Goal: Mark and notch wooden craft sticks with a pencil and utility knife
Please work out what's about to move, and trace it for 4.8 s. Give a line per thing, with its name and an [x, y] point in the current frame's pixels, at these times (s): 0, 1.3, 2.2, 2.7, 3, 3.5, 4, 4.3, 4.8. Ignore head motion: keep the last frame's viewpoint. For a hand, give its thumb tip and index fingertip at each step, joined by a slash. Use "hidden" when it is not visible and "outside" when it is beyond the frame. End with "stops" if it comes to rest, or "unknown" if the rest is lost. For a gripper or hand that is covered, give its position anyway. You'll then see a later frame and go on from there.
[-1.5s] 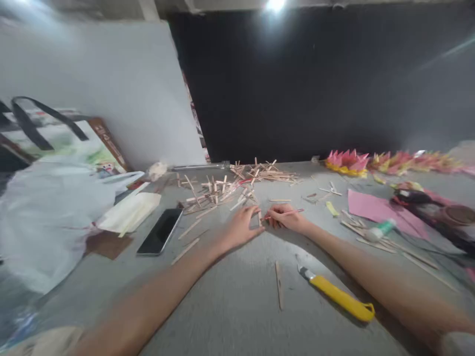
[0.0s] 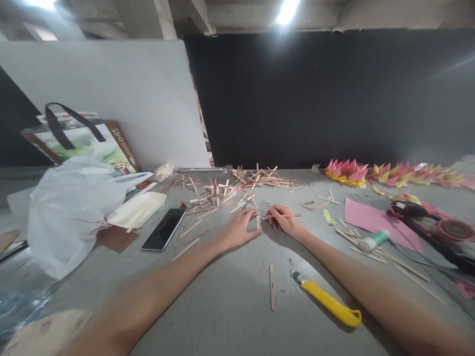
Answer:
right hand: [269, 209]/[268, 218] [265, 214]/[269, 223] stops

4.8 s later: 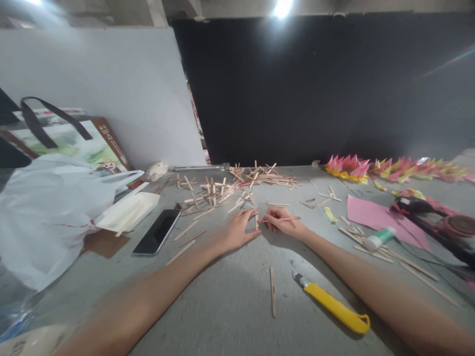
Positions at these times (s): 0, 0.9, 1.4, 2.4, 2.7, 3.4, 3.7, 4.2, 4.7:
left hand: [261, 232]/[258, 213] [261, 231]/[260, 214] [261, 231]/[259, 213] [261, 232]/[256, 202] stops

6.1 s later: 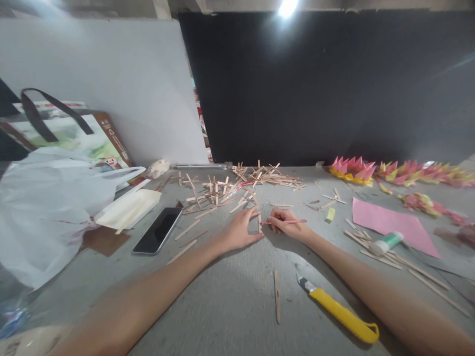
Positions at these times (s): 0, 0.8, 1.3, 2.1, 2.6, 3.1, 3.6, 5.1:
left hand: [264, 236]/[260, 207] [264, 236]/[261, 207] [263, 237]/[261, 209] [264, 238]/[261, 209] [263, 237]/[260, 209] [264, 238]/[261, 209] [265, 238]/[260, 208] [262, 235]/[270, 223]

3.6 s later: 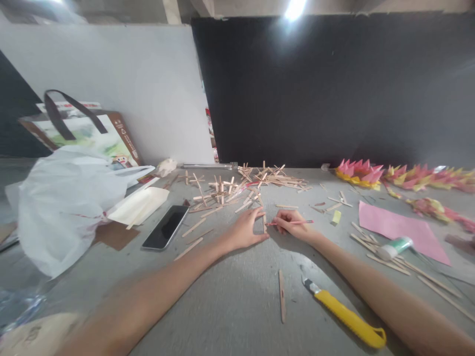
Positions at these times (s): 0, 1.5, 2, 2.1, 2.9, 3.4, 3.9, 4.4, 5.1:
left hand: [270, 237]/[265, 209] [267, 235]/[275, 224] [261, 231]/[272, 221] stops
right hand: [273, 219]/[278, 227] [276, 215]/[276, 221] [277, 213]/[282, 218] [278, 213]/[282, 218] [273, 220]/[277, 224] stops

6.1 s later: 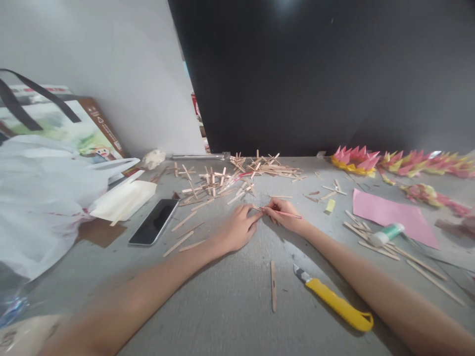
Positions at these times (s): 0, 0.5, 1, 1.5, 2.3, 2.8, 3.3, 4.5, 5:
red striped pencil: [282, 213] [288, 207] [289, 206] [289, 207] [283, 194] [283, 195] [279, 194] [287, 199] [292, 197]
wooden craft stick: [258, 209] [257, 208] [258, 209] [264, 215] [264, 221] [263, 222] [262, 221] [263, 220] [259, 220]
left hand: [254, 222]/[265, 214] [250, 221]/[261, 218] [253, 223]/[264, 216] [259, 228]/[270, 221] [254, 235]/[267, 229] [256, 233]/[267, 228] [256, 231]/[265, 228] [256, 230]/[266, 228] [257, 230]/[261, 223]
right hand: [263, 208]/[270, 215] [270, 200]/[274, 205] [271, 199]/[275, 205] [275, 197]/[272, 198] [272, 215]/[270, 216] [264, 210]/[267, 213] [265, 211]/[269, 214] [268, 207]/[272, 212] [270, 204]/[275, 209]

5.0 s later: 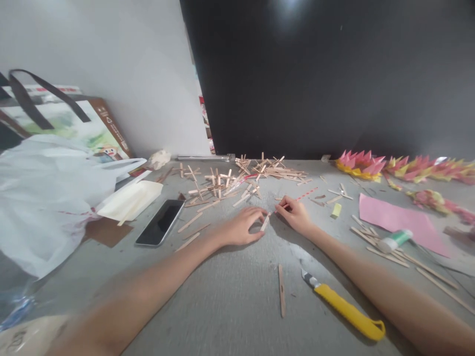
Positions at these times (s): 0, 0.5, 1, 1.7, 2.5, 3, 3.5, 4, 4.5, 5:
wooden craft stick: [265, 222] [258, 217] [258, 217] [258, 217] [265, 216] [269, 211] [268, 209] [263, 204] [266, 217] [267, 214]
left hand: [264, 233]/[267, 225] [239, 214]/[253, 206] [248, 211]/[255, 214] [247, 214]/[256, 215] [257, 215]/[255, 216] [264, 213]/[262, 213] [264, 213]/[264, 211] [257, 206]/[258, 205] [260, 215]/[262, 210] [268, 227]/[270, 220]
right hand: [277, 207]/[281, 212] [280, 205]/[284, 213] [280, 206]/[284, 214] [278, 206]/[283, 215] [277, 206]/[282, 215] [277, 207]/[278, 215] [279, 203]/[280, 216] [284, 201]/[283, 207] [281, 201]/[282, 201] [281, 201]/[282, 203]

